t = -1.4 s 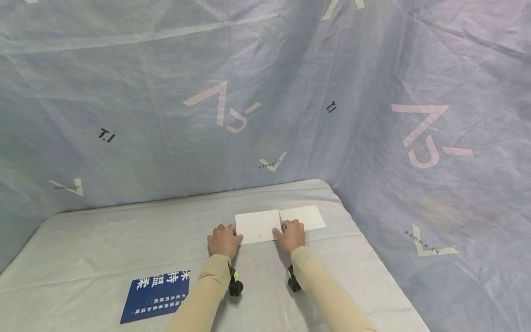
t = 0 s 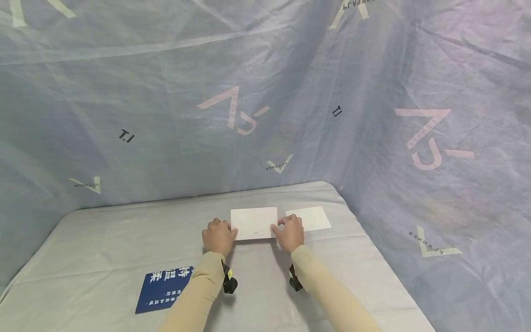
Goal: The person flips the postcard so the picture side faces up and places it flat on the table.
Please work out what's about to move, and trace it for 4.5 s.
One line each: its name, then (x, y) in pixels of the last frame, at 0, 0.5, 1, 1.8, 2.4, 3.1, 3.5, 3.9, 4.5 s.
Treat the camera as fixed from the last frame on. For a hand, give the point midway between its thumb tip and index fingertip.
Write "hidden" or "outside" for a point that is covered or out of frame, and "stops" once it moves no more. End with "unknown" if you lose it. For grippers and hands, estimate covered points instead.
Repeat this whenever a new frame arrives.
red postcard with white back: (254, 223) (249, 222) (246, 222) (241, 225) (241, 225) (241, 226) stops
left hand: (234, 233) (228, 231) (222, 230) (215, 231) stops
right hand: (275, 226) (271, 224) (268, 226) (264, 226) (263, 224) (266, 225) (267, 226) (268, 226) (272, 227)

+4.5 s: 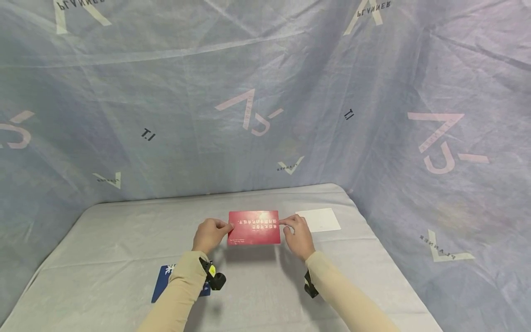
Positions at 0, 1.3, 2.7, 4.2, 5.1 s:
red postcard with white back: (254, 228) (240, 224) (213, 227) (186, 233) (173, 238)
left hand: (230, 230) (217, 227) (188, 230) (161, 235) (146, 243)
right hand: (283, 225) (261, 224) (235, 226) (210, 233) (197, 237)

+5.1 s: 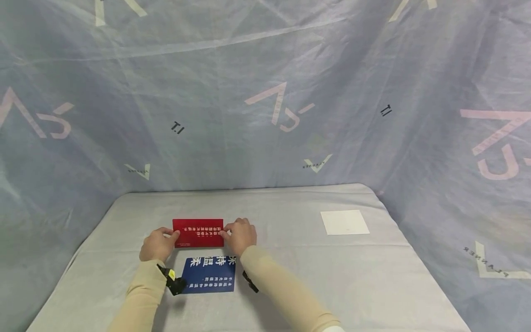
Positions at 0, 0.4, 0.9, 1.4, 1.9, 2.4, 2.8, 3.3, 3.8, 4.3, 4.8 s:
left hand: (173, 235) (170, 238) (170, 243) (169, 244) (169, 245) (169, 243) (169, 245) (169, 244) (172, 241) (184, 234) (191, 230)
right hand: (222, 233) (219, 236) (218, 238) (220, 244) (218, 251) (216, 253) (215, 253) (218, 251) (220, 249) (225, 242) (231, 239)

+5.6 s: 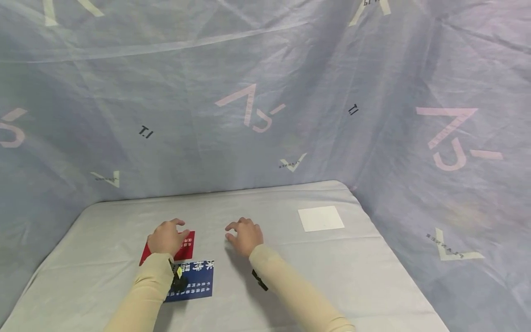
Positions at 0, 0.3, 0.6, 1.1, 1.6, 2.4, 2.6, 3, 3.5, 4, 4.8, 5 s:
left hand: (184, 229) (191, 227) (196, 227) (205, 226) (216, 225) (229, 224) (233, 223) (238, 222) (244, 222) (249, 223) (266, 224) (270, 224)
right hand: (226, 233) (231, 232) (235, 230) (248, 228) (260, 226) (274, 223) (278, 222) (284, 221) (295, 222) (304, 222) (317, 223) (321, 223)

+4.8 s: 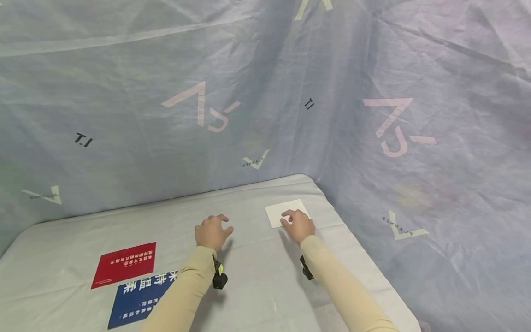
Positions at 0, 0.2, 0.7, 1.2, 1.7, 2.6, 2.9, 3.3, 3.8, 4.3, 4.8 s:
left hand: (230, 225) (235, 225) (245, 225) (251, 227) (261, 229) (269, 229) stops
right hand: (282, 219) (286, 218) (293, 219) (296, 220) (300, 221) (307, 219) stops

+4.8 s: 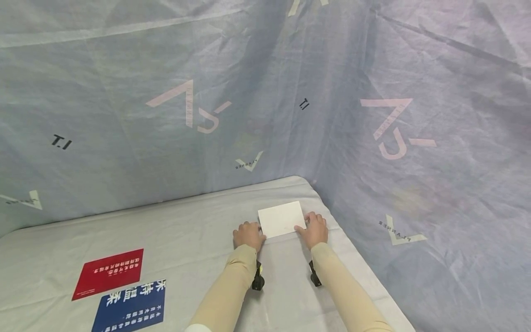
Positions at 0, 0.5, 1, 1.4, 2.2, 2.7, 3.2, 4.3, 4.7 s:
white postcard: (281, 219) (280, 219) (271, 218) (262, 214) (247, 213) (235, 216) (222, 219) (220, 220) (220, 223)
left hand: (263, 234) (262, 236) (251, 232) (241, 229) (223, 227) (210, 232) (197, 232) (189, 226) (191, 228)
right hand: (301, 224) (301, 223) (293, 220) (285, 217) (269, 216) (259, 219) (247, 223) stops

